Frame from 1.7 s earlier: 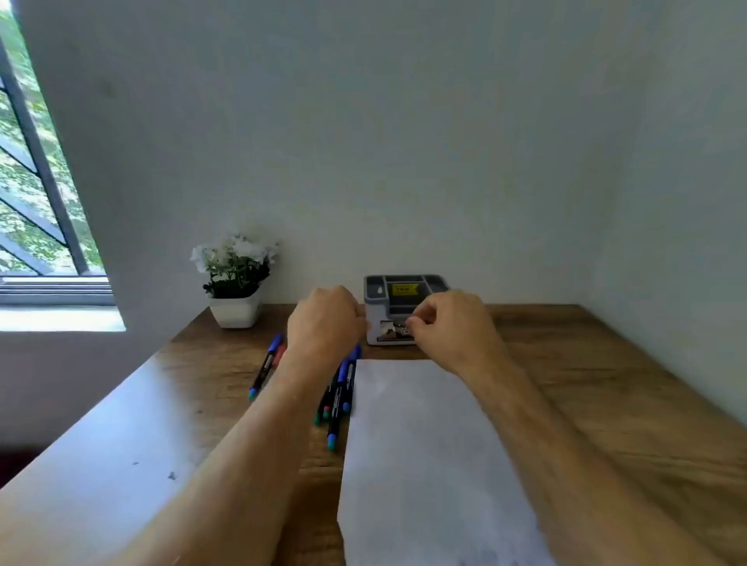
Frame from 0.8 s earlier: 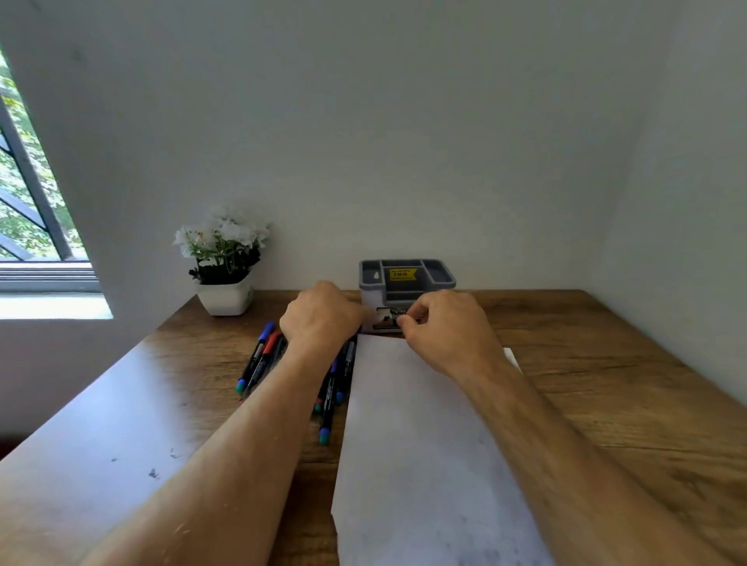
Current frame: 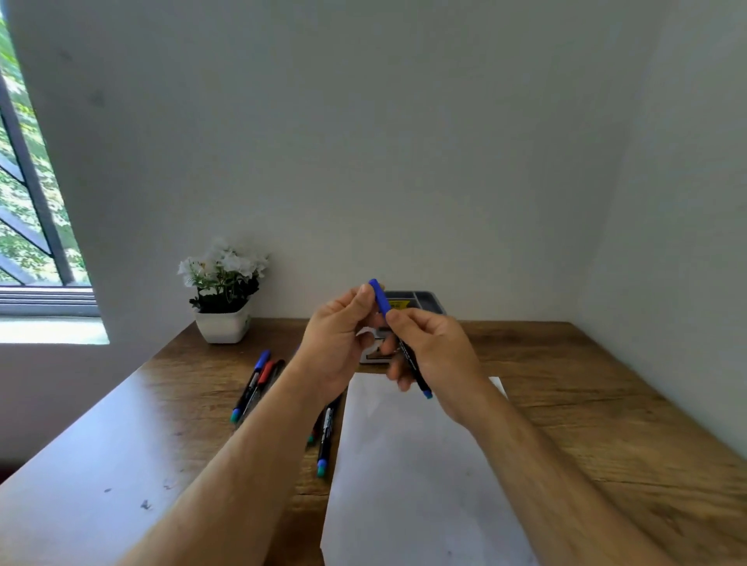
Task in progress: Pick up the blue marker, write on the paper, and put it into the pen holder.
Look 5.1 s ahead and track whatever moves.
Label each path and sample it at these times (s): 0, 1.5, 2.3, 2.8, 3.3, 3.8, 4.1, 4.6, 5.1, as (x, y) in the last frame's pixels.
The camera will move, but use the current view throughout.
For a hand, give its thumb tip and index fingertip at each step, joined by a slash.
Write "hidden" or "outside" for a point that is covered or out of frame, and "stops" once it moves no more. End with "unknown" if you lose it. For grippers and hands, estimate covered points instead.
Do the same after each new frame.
blue-capped black marker: (400, 338) (414, 366) (418, 351) (393, 352) (385, 355) (386, 355) (389, 356) (445, 330) (456, 334)
white sheet of paper: (426, 470) (443, 488) (437, 465) stops
left hand: (370, 289)/(384, 305) (355, 333)/(368, 341) (360, 384)/(363, 373) (357, 382)/(365, 373) (350, 371)/(361, 369) (349, 374)/(362, 370) (348, 375)/(361, 369) (361, 384)/(363, 371) (339, 314)/(369, 307)
right hand: (391, 311)/(376, 318) (390, 402)/(406, 385) (384, 335)/(371, 354) (358, 373)/(365, 377) (352, 372)/(360, 376) (353, 372)/(360, 376) (355, 371)/(367, 377) (408, 326)/(406, 340) (416, 328)/(419, 334)

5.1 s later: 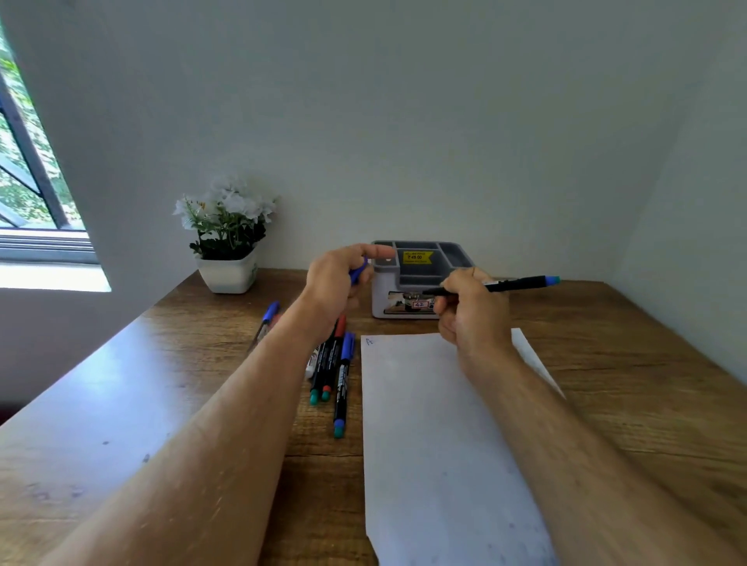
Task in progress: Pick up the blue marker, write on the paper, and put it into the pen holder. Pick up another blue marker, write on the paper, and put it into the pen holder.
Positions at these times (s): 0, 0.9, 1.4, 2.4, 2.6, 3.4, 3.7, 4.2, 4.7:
blue-capped black marker: (490, 287) (470, 282) (453, 275) (412, 271) (402, 255) (387, 223) (391, 231) (390, 244) (390, 244)
left hand: (356, 263)/(389, 255) (378, 249)/(385, 240) (385, 253)/(396, 244) (370, 240)/(367, 235) (396, 239)/(371, 213) (394, 223)/(385, 187) (402, 233)/(386, 196) (390, 243)/(379, 234) (364, 339)/(336, 314)
right hand: (444, 279)/(448, 286) (459, 263)/(444, 258) (444, 256)/(436, 258) (415, 266)/(412, 269) (422, 257)/(416, 267) (446, 258)/(426, 281) (443, 261)/(424, 284) (430, 261)/(418, 286) (408, 276)/(407, 300)

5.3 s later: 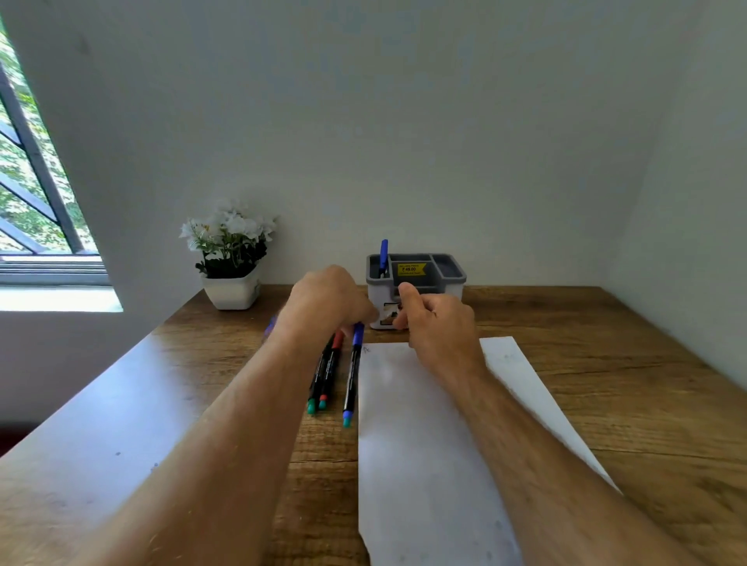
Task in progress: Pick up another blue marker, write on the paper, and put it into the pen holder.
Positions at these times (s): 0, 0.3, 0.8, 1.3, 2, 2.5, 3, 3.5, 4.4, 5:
blue-capped black marker: (353, 373) (397, 340) (411, 289) (432, 290) (447, 259) (417, 318) (406, 317) (406, 319) (407, 319) (450, 300)
left hand: (366, 318)/(349, 318) (382, 285)/(378, 297) (376, 263)/(387, 269) (365, 252)/(373, 257) (349, 287)/(369, 274) (368, 343)/(374, 333) (369, 339)/(377, 331) (369, 343)/(375, 330) (367, 343)/(370, 330) (369, 296)/(373, 308)
right hand: (405, 282)/(398, 313) (380, 304)/(388, 302) (402, 278)/(403, 280) (409, 276)/(419, 295) (427, 277)/(414, 271) (390, 324)/(391, 327) (377, 322)/(390, 333) (378, 324)/(391, 334) (382, 324)/(393, 335) (420, 294)/(426, 307)

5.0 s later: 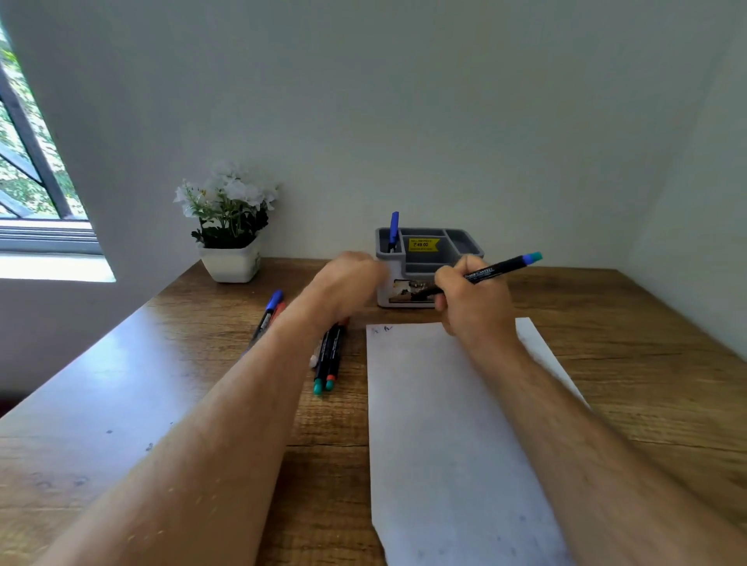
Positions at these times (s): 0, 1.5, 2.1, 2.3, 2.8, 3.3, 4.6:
blue-capped black marker: (476, 277) (463, 269) (416, 263) (418, 263) (416, 268) (410, 244) hidden
left hand: (380, 272)/(384, 284) (387, 259)/(402, 242) (368, 232)/(360, 229) (368, 236)/(359, 230) (380, 234)/(370, 225) (408, 224)/(387, 179) (448, 212)/(455, 181)
right hand: (436, 270)/(444, 285) (442, 254)/(441, 257) (429, 264)/(427, 258) (433, 268)/(429, 262) (440, 273)/(424, 278) (446, 259)/(425, 269) (450, 273)/(439, 297)

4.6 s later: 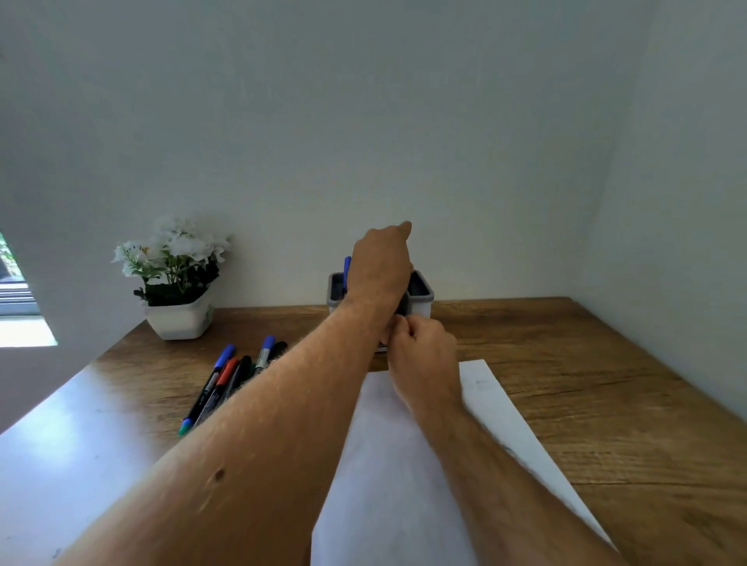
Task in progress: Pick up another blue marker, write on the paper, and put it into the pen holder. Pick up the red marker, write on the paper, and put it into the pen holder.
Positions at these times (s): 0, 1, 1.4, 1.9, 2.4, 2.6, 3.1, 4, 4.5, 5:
red-capped black marker: (283, 428) (283, 428) (283, 428) (356, 337) (375, 323) (374, 320) (371, 314) (402, 336) (388, 340) (383, 342)
left hand: (398, 255)/(403, 224) (294, 345)/(287, 336) (305, 342)/(300, 342) (343, 282)/(343, 267) (343, 286)/(348, 278) (342, 283)/(347, 279) (335, 267)/(338, 270) (337, 346)/(334, 360) (343, 370)/(343, 372) (342, 364)/(333, 356)
right hand: (402, 317)/(392, 343) (386, 316)/(380, 330) (394, 316)/(384, 334) (358, 315)/(350, 329) (364, 320)/(364, 308) (361, 308)/(364, 303) (367, 302)/(374, 332) (373, 325)/(356, 337) (355, 350)/(366, 362) (352, 349)/(361, 360)

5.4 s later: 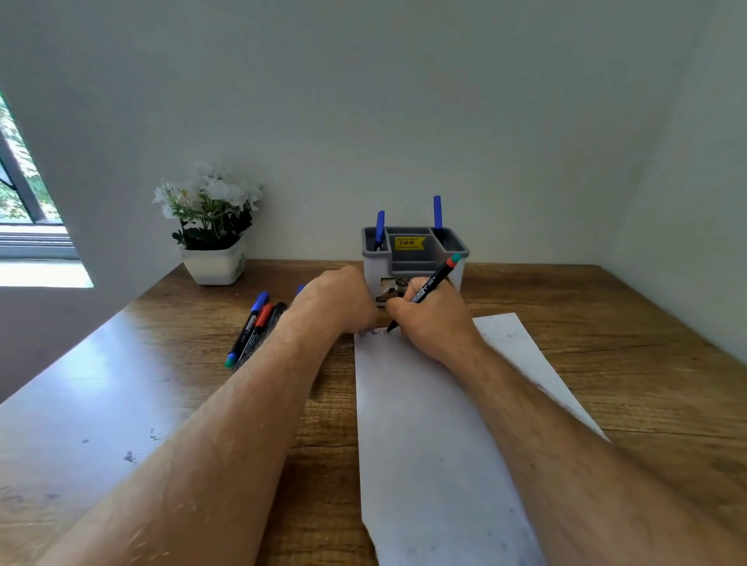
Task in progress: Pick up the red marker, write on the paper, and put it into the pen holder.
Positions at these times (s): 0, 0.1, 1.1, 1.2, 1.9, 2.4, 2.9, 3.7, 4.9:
red-capped black marker: (425, 292) (425, 290) (473, 270) (481, 268) (467, 266) (447, 255) (423, 251) (372, 211) (373, 223)
left hand: (375, 315)/(365, 305) (370, 315)/(365, 306) (378, 303)/(378, 304) (378, 284)/(385, 289) (364, 247)/(374, 235) (377, 252)/(381, 241) (366, 229)/(362, 229) (371, 188)/(337, 152) (370, 217)/(369, 184)
right hand: (387, 302)/(398, 312) (387, 301)/(398, 311) (432, 266)/(435, 279) (438, 261)/(437, 269) (438, 247)/(424, 247) (425, 253)/(423, 239) (430, 241)/(423, 240) (421, 239)/(407, 264) (428, 250)/(419, 267)

